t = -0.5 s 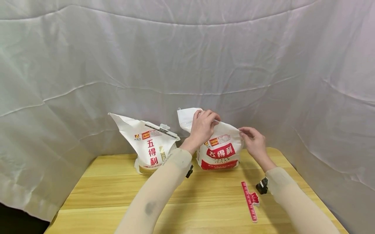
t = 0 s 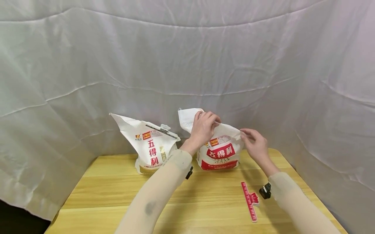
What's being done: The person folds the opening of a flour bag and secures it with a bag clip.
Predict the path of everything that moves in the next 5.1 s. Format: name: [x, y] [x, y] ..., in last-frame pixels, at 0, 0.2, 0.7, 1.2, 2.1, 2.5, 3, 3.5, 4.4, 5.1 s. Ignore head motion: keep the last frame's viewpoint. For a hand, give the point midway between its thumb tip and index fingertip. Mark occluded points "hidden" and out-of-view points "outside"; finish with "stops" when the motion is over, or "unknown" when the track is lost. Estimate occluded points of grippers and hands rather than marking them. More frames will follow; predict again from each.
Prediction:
right hand: [242, 133] [244, 133] [245, 139] [244, 151] [243, 175] [246, 185] [247, 194] [250, 196] [252, 196] [251, 190]

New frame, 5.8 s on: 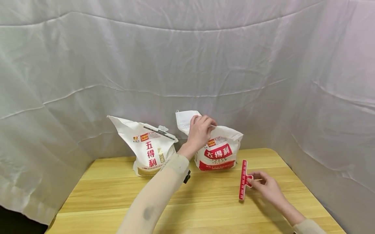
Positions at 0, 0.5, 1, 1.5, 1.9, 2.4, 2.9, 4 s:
red bag clip: [244, 180] [247, 168] [247, 157] [247, 147] [245, 139] [243, 132] [237, 127] [230, 125]
right hand: [249, 177] [252, 167] [254, 156] [254, 146] [252, 138] [249, 131] [244, 126] [237, 123]

